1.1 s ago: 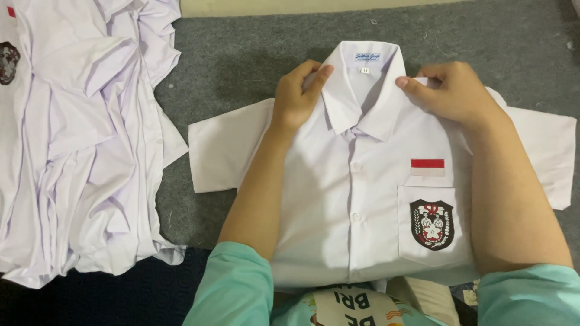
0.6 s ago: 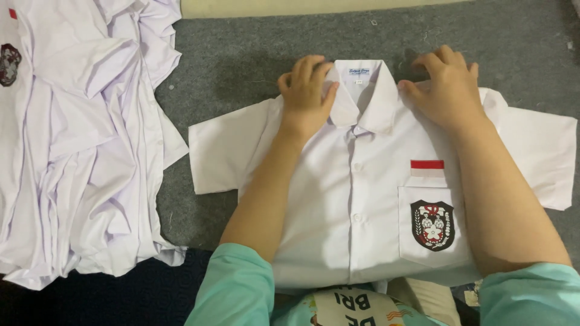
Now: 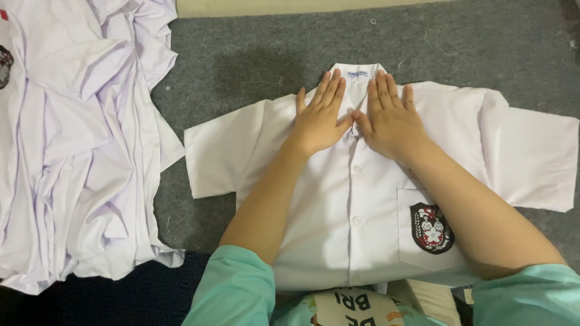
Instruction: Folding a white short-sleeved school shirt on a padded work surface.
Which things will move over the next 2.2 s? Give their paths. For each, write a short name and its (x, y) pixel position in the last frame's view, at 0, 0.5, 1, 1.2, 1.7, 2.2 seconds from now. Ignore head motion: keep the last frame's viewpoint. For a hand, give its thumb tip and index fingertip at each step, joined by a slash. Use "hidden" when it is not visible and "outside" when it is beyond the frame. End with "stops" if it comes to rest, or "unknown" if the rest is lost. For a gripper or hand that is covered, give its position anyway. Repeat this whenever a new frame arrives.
left hand: (354, 117)/(343, 83) (331, 106)/(333, 75) (330, 98)/(319, 79) (325, 95)/(322, 73) (337, 87)/(337, 71) (323, 81)/(320, 65)
right hand: (354, 111)/(373, 86) (353, 113)/(371, 83) (359, 108)/(365, 90) (357, 108)/(354, 100) (348, 97)/(346, 96) (452, 38)/(437, 29)

